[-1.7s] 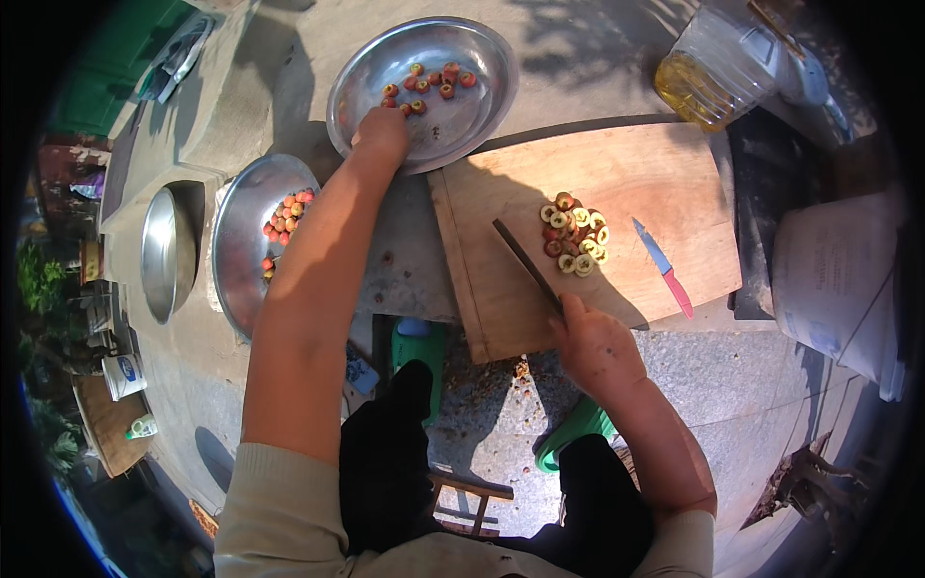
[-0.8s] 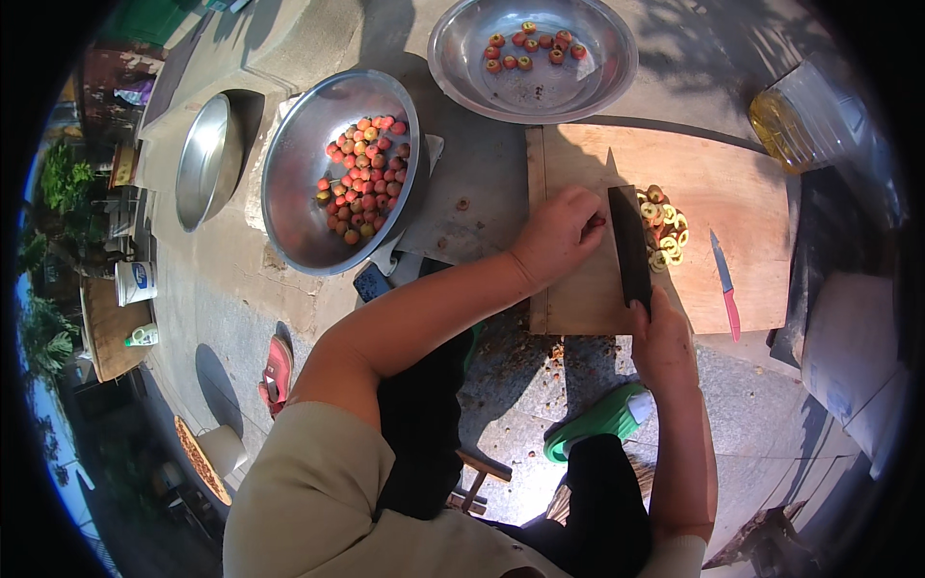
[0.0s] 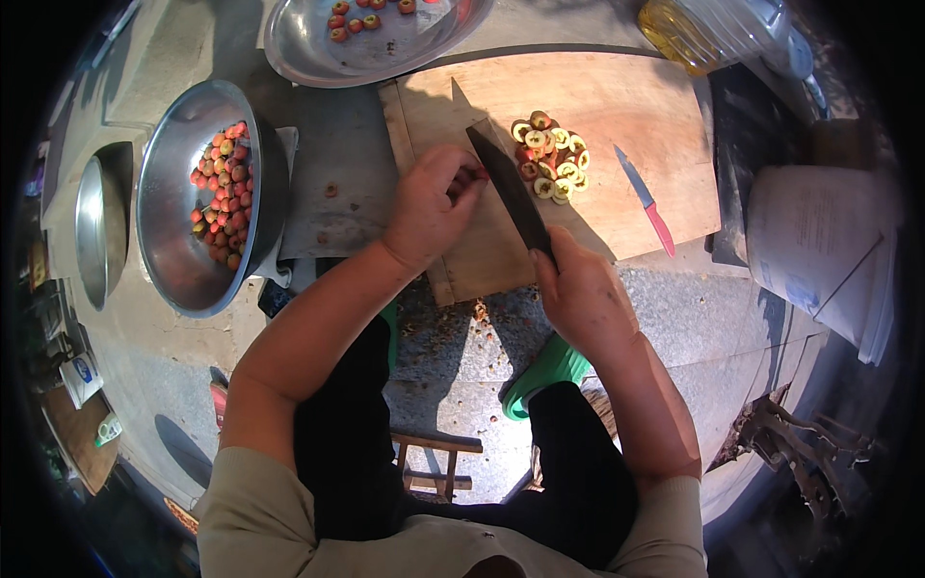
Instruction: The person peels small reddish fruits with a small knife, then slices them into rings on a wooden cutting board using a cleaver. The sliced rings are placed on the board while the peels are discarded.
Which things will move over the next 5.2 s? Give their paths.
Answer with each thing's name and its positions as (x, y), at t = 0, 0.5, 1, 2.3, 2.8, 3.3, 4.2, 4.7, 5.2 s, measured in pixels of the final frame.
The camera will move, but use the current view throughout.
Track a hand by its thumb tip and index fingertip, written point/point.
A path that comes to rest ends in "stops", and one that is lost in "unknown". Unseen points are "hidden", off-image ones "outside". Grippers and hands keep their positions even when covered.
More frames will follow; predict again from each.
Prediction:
dark cleaver: (507, 188) (489, 166) (501, 179) (500, 185) (479, 162) (507, 157) (485, 184) (510, 174) (513, 177)
small reddish fruit: (371, 22) (371, 22) (371, 22) (371, 22) (371, 22) (371, 22) (375, 15) (377, 12) (483, 172)
left hand: (480, 183)/(478, 170) (477, 186)/(477, 174) (477, 184)/(476, 174) (474, 186)/(473, 175) (475, 186)/(471, 177) (495, 191)/(495, 171) (364, 25)/(362, 18) (385, 14)/(381, 3) (479, 180)/(485, 168)
right hand: (537, 255)/(549, 254) (522, 232)/(538, 234) (535, 252)/(550, 254) (535, 255)/(549, 257) (512, 225)/(527, 226) (536, 227)/(551, 228) (524, 250)/(533, 231) (537, 240)/(549, 236) (535, 242)/(551, 243)

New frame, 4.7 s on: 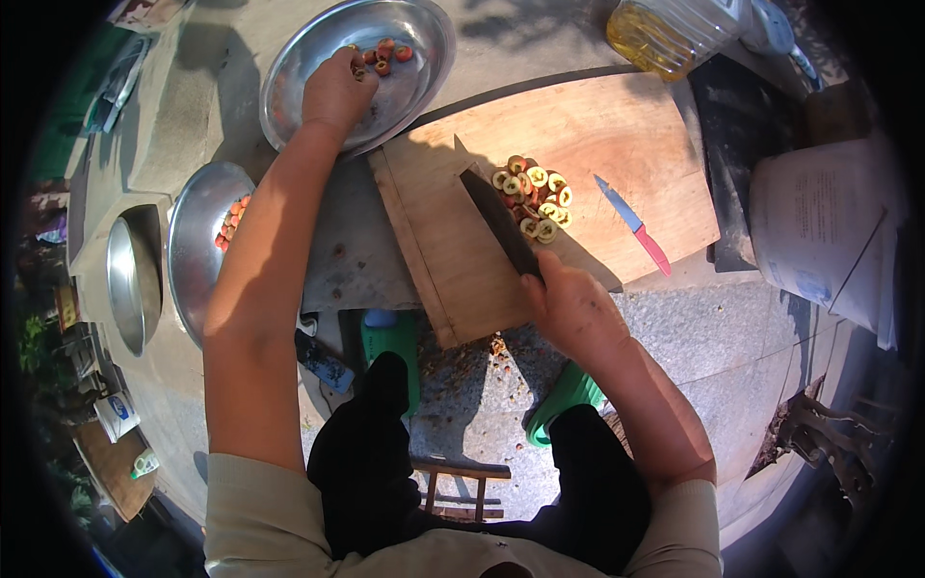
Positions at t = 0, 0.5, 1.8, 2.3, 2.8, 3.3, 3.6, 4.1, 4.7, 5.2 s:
dark cleaver: (497, 220) (499, 222) (478, 212) (490, 213) (491, 209) (498, 228) (497, 228) (485, 216) (509, 202) (511, 200)
small reddish fruit: (360, 74) (474, 222) (465, 223) (470, 223) (469, 223) (471, 224) (471, 226) (469, 224) hidden hidden
left hand: (366, 77)/(361, 65) (470, 228)/(473, 217) (470, 228)/(469, 218) (468, 229)/(466, 220) (469, 230)/(469, 220) (470, 229)/(471, 221) (471, 230)/(472, 221) (472, 231)/(469, 222) (478, 220)/(472, 206) (400, 61)/(407, 49)
right hand: (529, 279)/(542, 273) (527, 282)/(543, 280) (512, 270)/(530, 268) (523, 277)/(536, 271) (523, 275)/(539, 275) (533, 293)/(546, 292) (530, 294)/(545, 293) (516, 278)/(531, 281) (537, 270)/(551, 267) (540, 266)/(555, 270)

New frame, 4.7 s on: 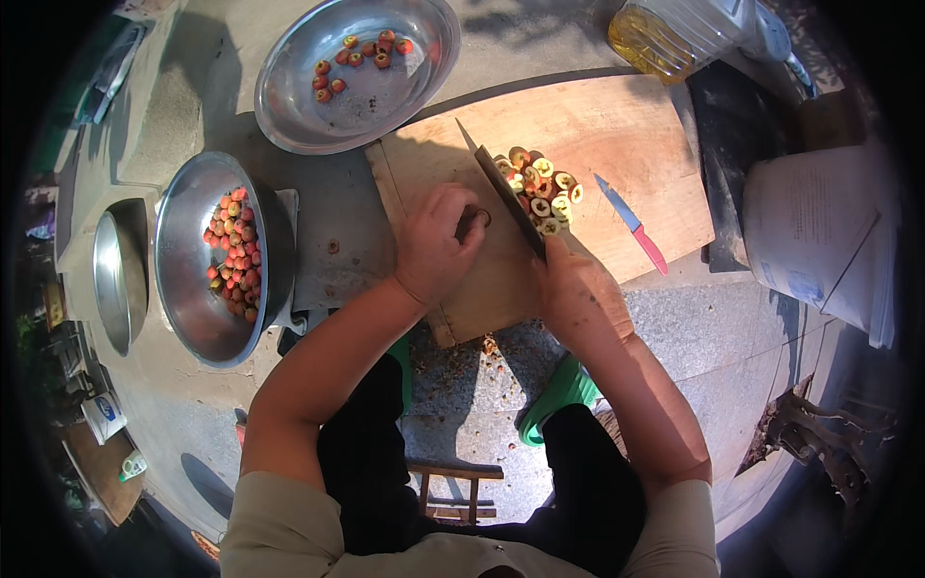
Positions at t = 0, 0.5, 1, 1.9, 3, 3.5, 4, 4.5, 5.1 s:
dark cleaver: (509, 199) (510, 197) (508, 202) (501, 233) (484, 209) (491, 227) (486, 206) (492, 227) (475, 215)
small reddish fruit: (405, 46) (405, 46) (426, 99) (470, 217) (472, 219) (471, 221) (471, 222) (468, 224) (468, 232)
left hand: (477, 217)/(472, 202) (399, 54)/(407, 42) (405, 45)/(404, 37) (464, 230)/(461, 218) (469, 230)/(467, 219) (467, 229)/(467, 220) (464, 229)/(463, 219) (464, 228)/(463, 219) (467, 236)/(466, 224)
right hand: (536, 269)/(550, 265) (539, 264)/(553, 268) (537, 267)/(551, 267) (531, 294)/(545, 293) (520, 270)/(533, 272) (529, 291)/(546, 291) (521, 271)/(534, 272) (529, 293)/(545, 293) (511, 276)/(525, 271)

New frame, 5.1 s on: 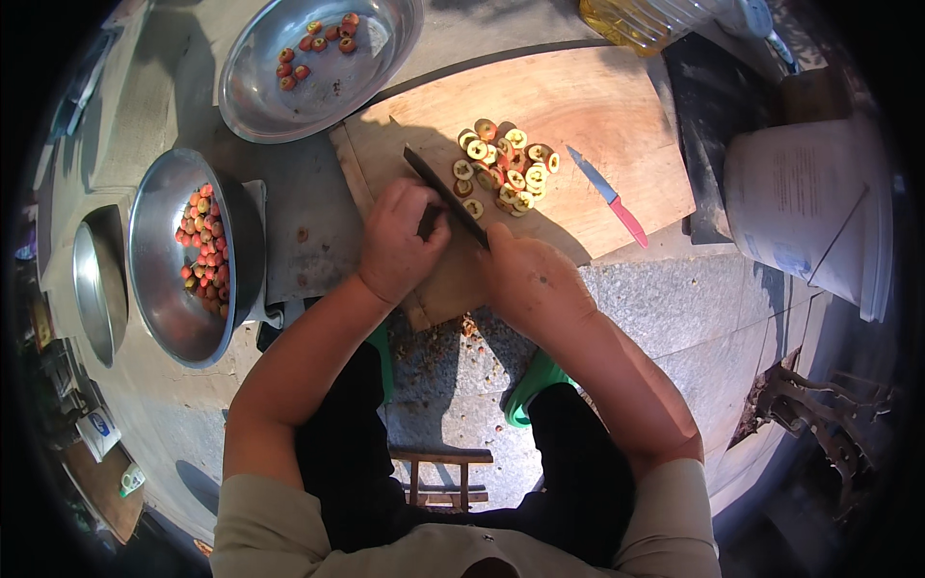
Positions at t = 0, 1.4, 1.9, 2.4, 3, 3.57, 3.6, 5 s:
dark cleaver: (444, 194) (472, 177) (459, 208) (444, 199) (452, 207) (439, 190) (443, 191) (462, 188)
small reddish fruit: (347, 45) (426, 152) (434, 206) (431, 211) (429, 210) (429, 212) (430, 211) hidden
left hand: (438, 216)/(436, 203) (422, 155)/(418, 133) (430, 217)/(427, 207) (430, 220)/(430, 207) (429, 218)/(429, 208) (428, 219)/(429, 209) (428, 219)/(428, 209) (380, 84)/(377, 70)
right hand: (485, 254)/(499, 248) (506, 241)/(521, 238) (500, 272)/(512, 266) (485, 260)/(499, 258) (496, 271)/(509, 268) (481, 251)/(496, 251) (484, 253)/(499, 252) (500, 256)/(507, 237)

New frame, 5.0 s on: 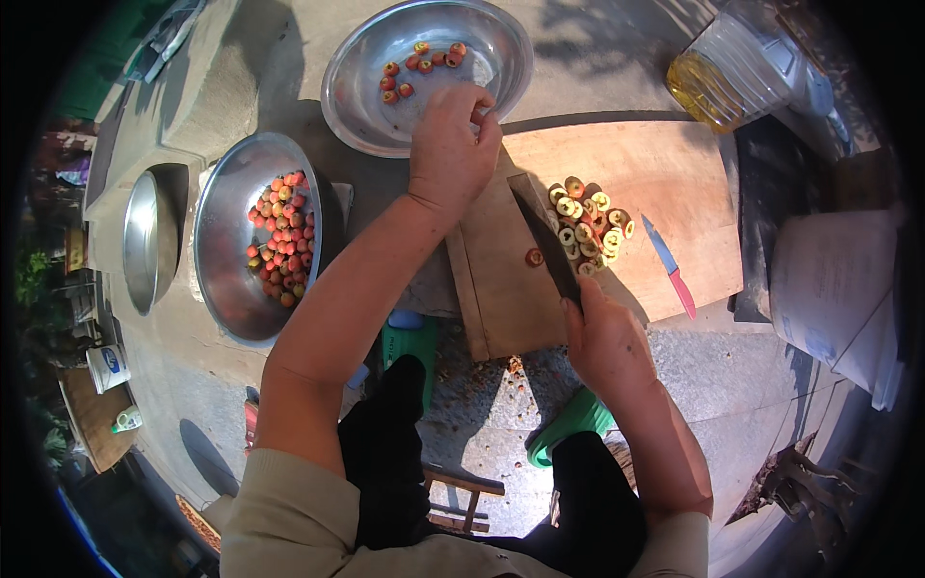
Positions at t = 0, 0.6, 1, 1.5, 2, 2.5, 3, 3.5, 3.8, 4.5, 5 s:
dark cleaver: (543, 237) (524, 261) (542, 250) (538, 251) (523, 231) (536, 248) (520, 227) (534, 248) (516, 230) (545, 213) (532, 251)
small reddish fruit: (406, 90) (472, 174) (519, 242) (513, 245) (513, 248) (513, 246) (510, 249) (511, 248) (508, 251) hidden hidden
small reddish fruit: (389, 97) (389, 97) (389, 97) (389, 97) (389, 97) (389, 97) (389, 97) (389, 97) (389, 97) (389, 97) (436, 145)
left hand: (485, 123)/(485, 109) (416, 74)/(418, 68) (515, 247)/(516, 234) (511, 252)/(514, 241) (514, 252)/(518, 241) (513, 252)/(515, 242) (511, 253)/(515, 242) (511, 253)/(513, 243) (510, 254)/(513, 242) (530, 249)/(534, 231) (400, 100)/(404, 94)
right hand: (567, 306)/(575, 290) (552, 324)/(564, 317) (564, 312)/(575, 309) (565, 318)/(576, 314) (545, 294)/(562, 296) (563, 316)/(576, 313) (550, 293)/(563, 294) (562, 315)/(576, 316) (544, 292)/(558, 290) (562, 278)/(573, 274) (562, 317)/(569, 296)

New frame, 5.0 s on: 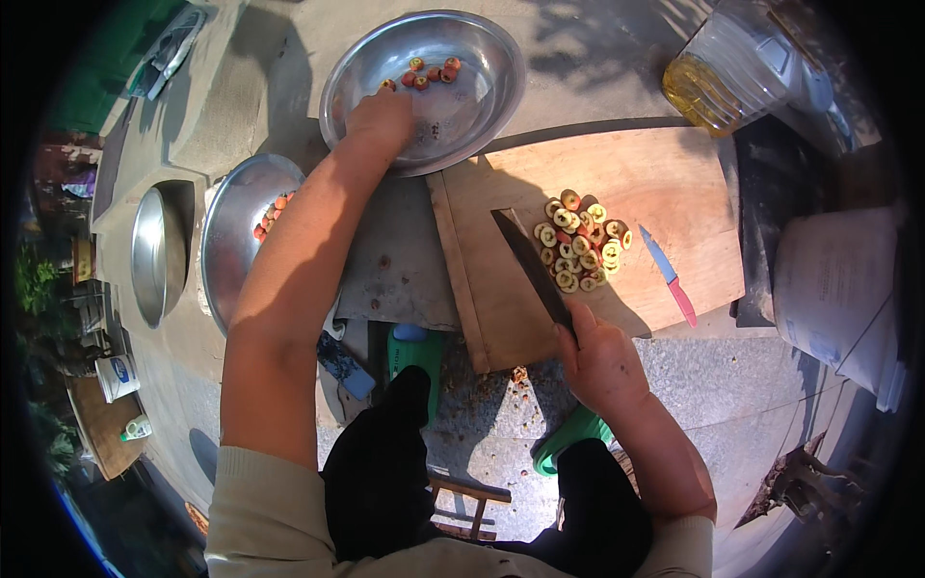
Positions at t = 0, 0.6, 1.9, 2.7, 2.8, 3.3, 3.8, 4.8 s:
dark cleaver: (530, 264) (545, 264) (524, 255) (514, 246) (523, 252) (519, 266) (546, 232) (509, 299)
small reddish fruit: (435, 167) (503, 242) (507, 264) (500, 266) (502, 263) (500, 266) hidden hidden
left hand: (398, 116)/(402, 109) (493, 241)/(492, 223) (502, 274)/(505, 264) (501, 270)/(502, 261) (500, 270)/(500, 262) (500, 271)/(500, 262) (511, 264)/(510, 250) (400, 82)/(403, 75)
right hand: (561, 329)/(567, 308) (566, 328)/(574, 317) (551, 318)/(563, 315) (540, 306)/(553, 304) (548, 314)/(561, 310) (549, 331)/(562, 328) (567, 303)/(578, 298) (543, 358)/(552, 338)

